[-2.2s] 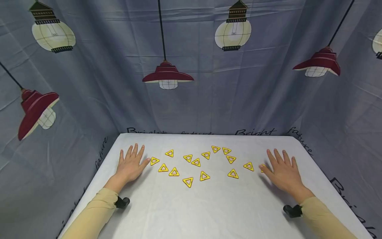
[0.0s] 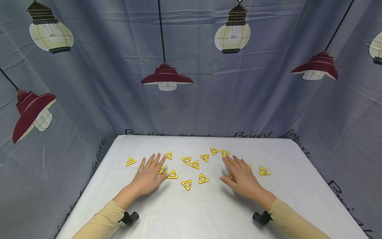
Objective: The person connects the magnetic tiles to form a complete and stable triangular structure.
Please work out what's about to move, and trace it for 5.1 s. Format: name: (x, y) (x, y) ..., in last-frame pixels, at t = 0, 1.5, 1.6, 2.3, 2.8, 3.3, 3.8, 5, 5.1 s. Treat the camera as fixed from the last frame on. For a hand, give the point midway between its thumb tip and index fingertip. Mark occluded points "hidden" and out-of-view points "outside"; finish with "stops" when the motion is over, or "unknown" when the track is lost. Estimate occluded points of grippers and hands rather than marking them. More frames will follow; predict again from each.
yellow and red triangular magnetic tile: (187, 185) (187, 185) (187, 185) (187, 186) (190, 199) stops
yellow and red triangular magnetic tile: (203, 179) (203, 179) (203, 179) (203, 179) (203, 179) (203, 179) (206, 185) (211, 193) (211, 193)
left hand: (169, 166) (191, 185) (192, 186) (194, 188) (196, 203) stops
right hand: (225, 168) (206, 178) (205, 178) (204, 179) (204, 180) (204, 180) (207, 186) (212, 195) (212, 195)

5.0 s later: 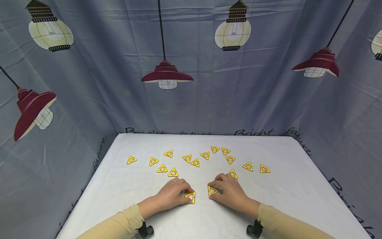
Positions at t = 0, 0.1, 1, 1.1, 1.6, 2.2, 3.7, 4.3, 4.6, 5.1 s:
yellow and red triangular magnetic tile: (212, 191) (212, 191) (207, 193) (206, 193) (203, 194) stops
right hand: (212, 192) (212, 193) (207, 196) (206, 197) (204, 197) (204, 192) (205, 196) stops

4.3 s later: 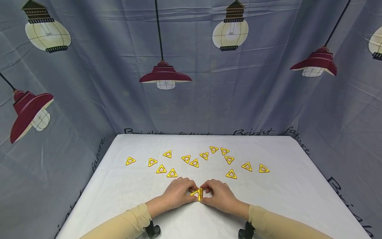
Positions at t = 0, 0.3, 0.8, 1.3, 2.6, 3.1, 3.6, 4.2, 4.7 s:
yellow and red triangular magnetic tile: (130, 161) (130, 161) (130, 161) (130, 161) (130, 161) (130, 161) (131, 160) (132, 165) (140, 174)
left hand: (201, 196) (201, 196) (201, 196) (191, 181) (131, 160) (132, 159) (133, 160) (134, 165) (142, 174)

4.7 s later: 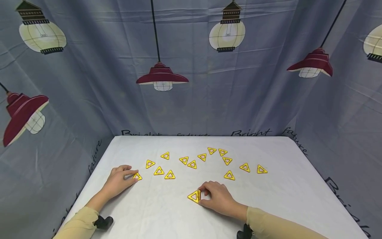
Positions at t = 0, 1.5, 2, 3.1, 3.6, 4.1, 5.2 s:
yellow and red triangular magnetic tile: (137, 177) (177, 193) (178, 193) (175, 188) (175, 188) (176, 190) (177, 195)
left hand: (140, 176) (182, 193) (183, 194) (180, 189) (179, 189) (181, 191) (182, 200)

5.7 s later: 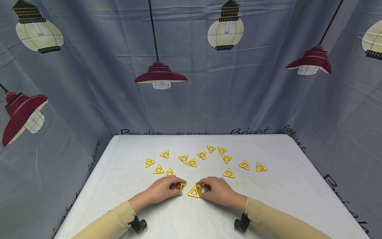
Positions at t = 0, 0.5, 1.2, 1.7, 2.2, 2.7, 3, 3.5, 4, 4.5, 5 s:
yellow and red triangular magnetic tile: (182, 187) (189, 187) (191, 188) (191, 188) (191, 188) (193, 186) (196, 186) stops
left hand: (188, 189) (193, 188) (196, 189) (196, 190) (194, 190) (194, 188) (195, 186) (193, 183) (165, 164) (150, 161) (150, 162)

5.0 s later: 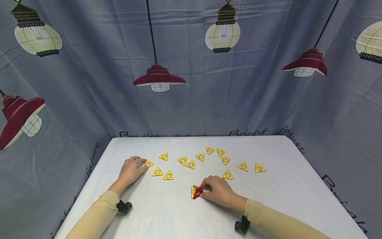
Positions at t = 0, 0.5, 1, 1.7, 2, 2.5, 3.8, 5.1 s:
yellow and red triangular magnetic tile: (149, 165) (147, 164) (145, 164) (141, 164) (142, 166) (144, 169) (184, 187) (193, 190)
left hand: (149, 164) (148, 164) (147, 164) (142, 164) (145, 167) (149, 170) (189, 189) (198, 193)

